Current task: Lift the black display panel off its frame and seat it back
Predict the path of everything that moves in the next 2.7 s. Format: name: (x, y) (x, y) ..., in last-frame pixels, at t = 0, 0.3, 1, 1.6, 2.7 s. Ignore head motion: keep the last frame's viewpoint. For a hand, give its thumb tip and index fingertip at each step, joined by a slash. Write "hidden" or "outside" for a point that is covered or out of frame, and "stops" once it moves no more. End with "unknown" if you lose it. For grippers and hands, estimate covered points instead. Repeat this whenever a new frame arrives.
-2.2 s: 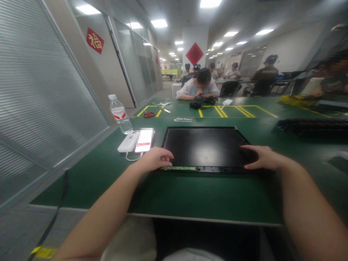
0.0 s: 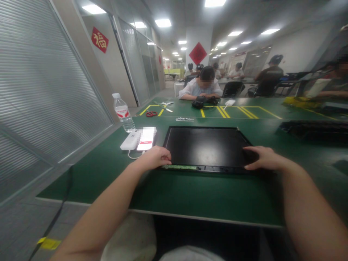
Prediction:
left hand: (170, 163)/(169, 163) (170, 163)/(169, 163) (171, 161)/(169, 161) (165, 152)/(167, 151) (162, 152)/(167, 149)
right hand: (244, 166)/(241, 149) (244, 166)/(241, 149) (243, 163)/(241, 149) (253, 153)/(247, 148) (255, 156)/(248, 148)

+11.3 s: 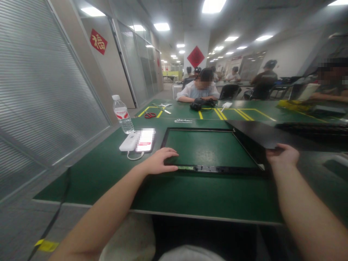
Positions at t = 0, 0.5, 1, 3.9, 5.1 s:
black display panel: hidden (254, 131) (233, 128) (204, 144) (204, 144)
left hand: (178, 169)/(180, 158) (178, 167)/(179, 158) (158, 135)/(156, 132) (166, 146)/(169, 138) (167, 146)/(167, 140)

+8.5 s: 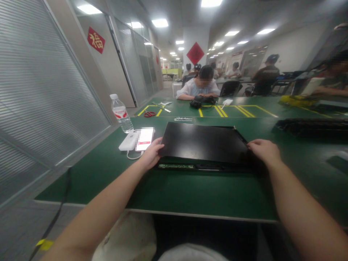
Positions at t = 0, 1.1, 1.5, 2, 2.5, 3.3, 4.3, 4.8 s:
left hand: (165, 146)/(166, 138) (165, 146)/(166, 138) (166, 146)/(166, 138) (166, 144)/(166, 136) (165, 148)/(166, 141) (170, 153)/(166, 147) (170, 151)/(167, 145) (170, 150)/(167, 144)

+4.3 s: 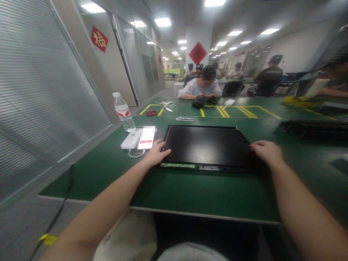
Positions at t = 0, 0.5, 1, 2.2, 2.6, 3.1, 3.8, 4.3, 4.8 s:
left hand: (172, 151)/(168, 145) (171, 150)/(168, 143) (172, 150)/(168, 145) (172, 151)/(168, 145) (172, 151)/(168, 145) (172, 151)/(170, 144) (174, 161)/(174, 161) (173, 161)/(176, 156) (173, 161)/(176, 155)

